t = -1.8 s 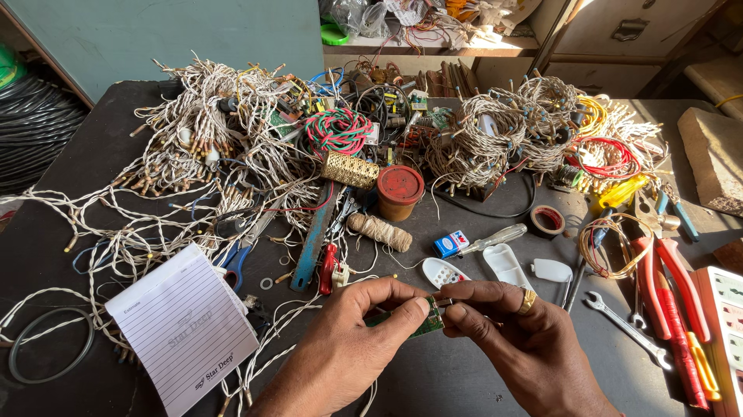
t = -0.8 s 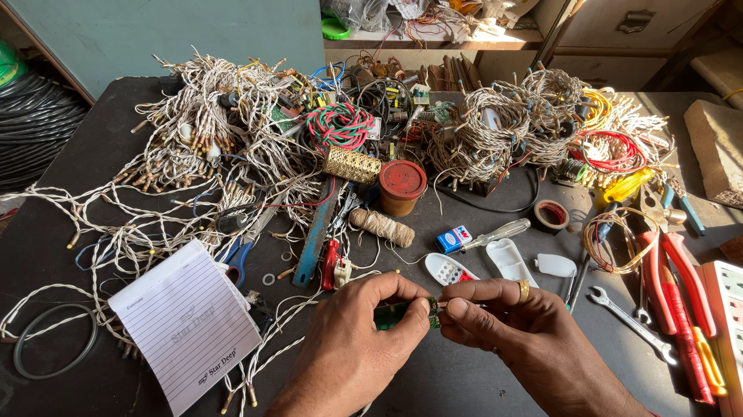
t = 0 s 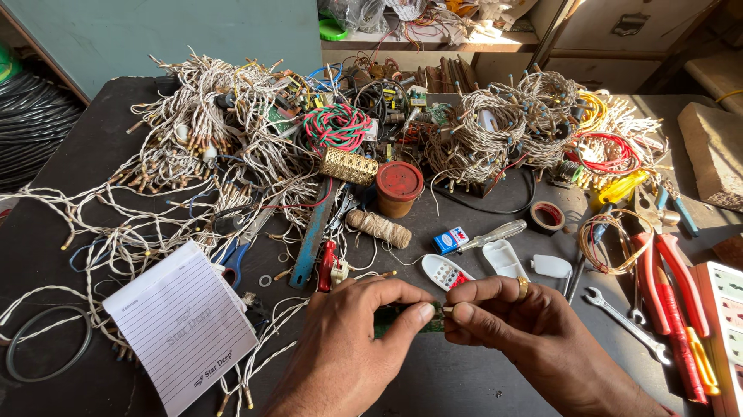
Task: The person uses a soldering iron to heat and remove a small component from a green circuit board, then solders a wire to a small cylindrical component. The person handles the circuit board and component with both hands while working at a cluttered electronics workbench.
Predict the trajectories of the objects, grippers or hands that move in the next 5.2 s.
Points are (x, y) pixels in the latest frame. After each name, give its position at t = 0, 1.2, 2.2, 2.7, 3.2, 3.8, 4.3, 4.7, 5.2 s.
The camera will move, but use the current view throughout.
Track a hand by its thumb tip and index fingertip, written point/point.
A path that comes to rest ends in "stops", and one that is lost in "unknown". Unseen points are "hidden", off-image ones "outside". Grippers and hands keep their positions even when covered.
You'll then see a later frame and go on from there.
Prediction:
green circuit board with brown back: (401, 319) hidden (422, 256) (415, 295) (411, 319) (401, 316) hidden hidden hidden
small cylindrical metal spring component: (446, 310) (464, 300) (469, 292) (479, 290) (482, 296) (474, 293) (474, 269) (474, 273) (440, 301)
left hand: (430, 309)/(425, 305) (419, 305)/(438, 284) (434, 312)/(452, 285) (422, 321)/(421, 312) (418, 338)/(415, 335) (451, 294)/(453, 273) (460, 282)/(467, 277) (435, 283)/(446, 277) (429, 294)/(432, 296)
right hand: (469, 311)/(454, 307) (465, 327)/(470, 281) (484, 324)/(486, 308) (491, 316)/(495, 305) (491, 315)/(495, 303) (494, 308)/(490, 290) (490, 300)/(490, 274) (517, 289)/(532, 261) outside

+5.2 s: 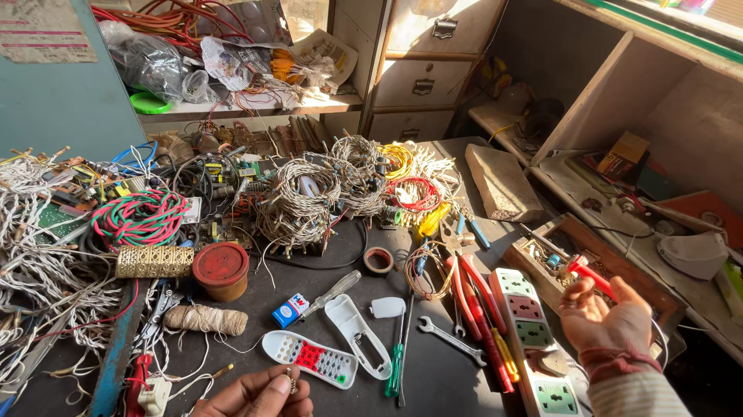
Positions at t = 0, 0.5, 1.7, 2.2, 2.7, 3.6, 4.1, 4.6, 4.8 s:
small cylindrical metal spring component: (291, 381) (291, 394) outside outside outside stops
red-handled soldering iron: (578, 268) hidden (453, 382) (448, 386) (444, 388) (443, 396) stops
left hand: (277, 378)/(283, 378) (275, 393)/(287, 389) outside/(256, 403) outside/(256, 408) outside/(254, 411) outside/(251, 416) stops
right hand: (618, 284)/(591, 285) (575, 274)/(553, 271) (505, 366)/(482, 363) (500, 370)/(478, 367) (495, 372)/(475, 366) (493, 378)/(476, 376) (492, 377)/(475, 372) stops

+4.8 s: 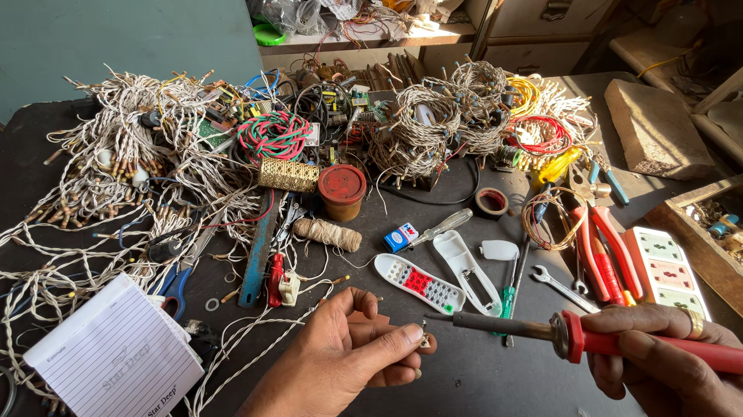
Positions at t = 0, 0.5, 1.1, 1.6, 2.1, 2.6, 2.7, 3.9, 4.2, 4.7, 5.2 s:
red-handled soldering iron: (576, 337) (573, 340) (580, 337) (578, 337) (577, 332) (602, 337) (603, 334) (576, 330) (568, 338) (563, 342) (563, 342)
left hand: (411, 328)/(380, 318) (409, 325)/(378, 319) (409, 325)/(378, 316) (406, 329)/(376, 318) (410, 334)/(378, 321) (407, 322)/(367, 301) (405, 323)/(366, 301) (404, 334)/(376, 314) (408, 335)/(378, 315) stops
right hand: (629, 337)/(605, 323) (632, 339)/(604, 321) (635, 335)/(609, 325) (637, 340)/(610, 327) (634, 332)/(609, 318) (657, 324)/(630, 316) (651, 323)/(624, 315) (634, 313)/(598, 317) (625, 327)/(590, 323) (617, 330)/(588, 326) (615, 330)/(590, 324)

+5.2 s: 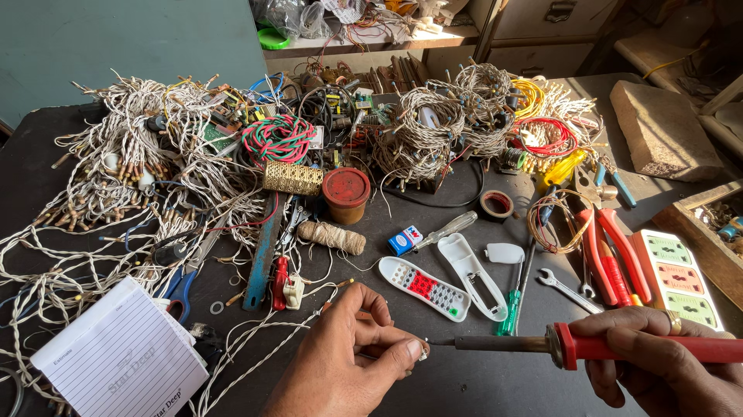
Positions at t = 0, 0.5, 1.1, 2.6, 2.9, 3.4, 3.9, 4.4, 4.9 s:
small cylindrical metal spring component: (423, 351) (425, 351) (427, 348) (435, 353) (433, 353) (433, 354) (420, 341) (407, 329) (411, 331)
red-handled soldering iron: (570, 346) (571, 344) (617, 294) (588, 342) (582, 349) (581, 350) (614, 308) (695, 267) (601, 314)
left hand: (416, 345)/(387, 322) (411, 345)/(387, 320) (419, 342)/(387, 319) (424, 350)/(393, 319) (419, 350)/(390, 319) (422, 349)/(392, 317) (416, 337)/(377, 312) (408, 341)/(377, 309) (410, 342)/(385, 309)
right hand: (624, 334)/(597, 329) (626, 331)/(596, 325) (675, 298)/(634, 290) (647, 337)/(620, 329) (641, 347)/(614, 338) (639, 346)/(613, 335) (675, 306)/(636, 296) (697, 284)/(710, 313) (659, 315)/(628, 308)

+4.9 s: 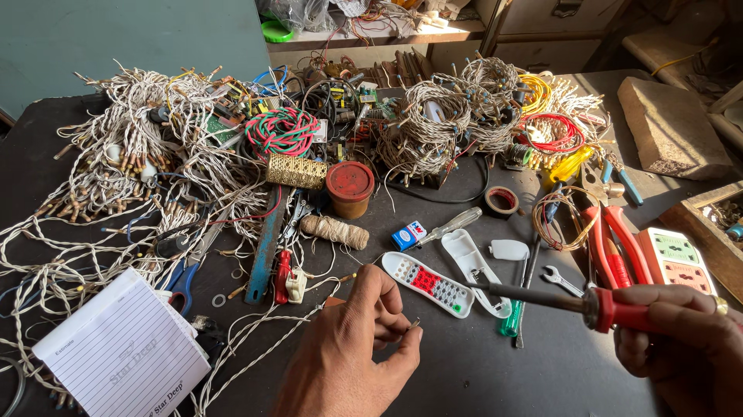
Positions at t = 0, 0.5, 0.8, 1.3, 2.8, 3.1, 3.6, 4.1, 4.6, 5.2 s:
small cylindrical metal spring component: (416, 323) (419, 327) (420, 329) (424, 329) (417, 327) (416, 327) (410, 330) (412, 326) (398, 345) (403, 352)
red-handled soldering iron: (606, 310) (574, 334) (571, 340) (566, 339) (555, 341) (552, 341) (524, 342) (560, 334) (533, 347) (524, 356)
left hand: (415, 334)/(389, 300) (416, 332)/(395, 301) (416, 335)/(395, 301) (418, 335)/(395, 301) (423, 339)/(399, 298) (423, 342)/(400, 298) (415, 344)/(395, 299) (414, 338)/(396, 293) (400, 359)/(393, 314) (400, 370)/(390, 350)
right hand: (665, 313)/(633, 305) (633, 337)/(609, 323) (628, 342)/(605, 327) (619, 340)/(602, 327) (604, 344)/(586, 325) (597, 344)/(577, 326) (561, 366)/(553, 343) (605, 340)/(592, 324) (564, 363)/(561, 343) (558, 373)/(547, 352)

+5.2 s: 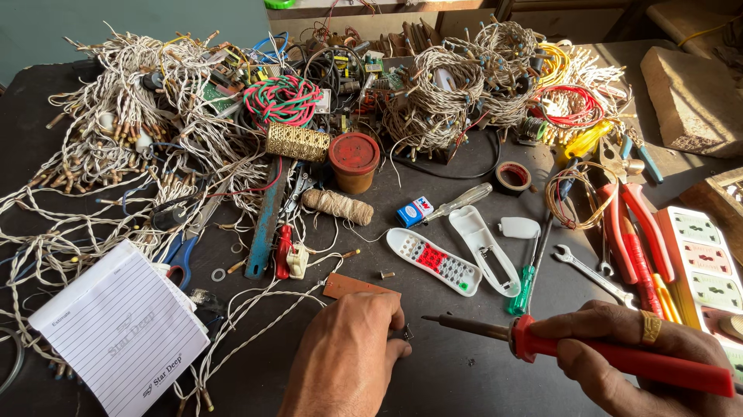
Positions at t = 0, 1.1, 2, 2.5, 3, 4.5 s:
red-handled soldering iron: (532, 338) (511, 349) (510, 348) (510, 349) (513, 347) (528, 340)
left hand: (404, 350)/(393, 330) (405, 346)/(397, 341) (403, 344)/(396, 342) (401, 344)/(394, 341) (401, 344)/(394, 342) (406, 349)/(404, 345)
right hand: (566, 356)/(556, 335) (542, 362)/(528, 344) (540, 360)/(523, 343) (541, 362)/(526, 344) (546, 360)/(530, 341) (565, 336)/(563, 333)

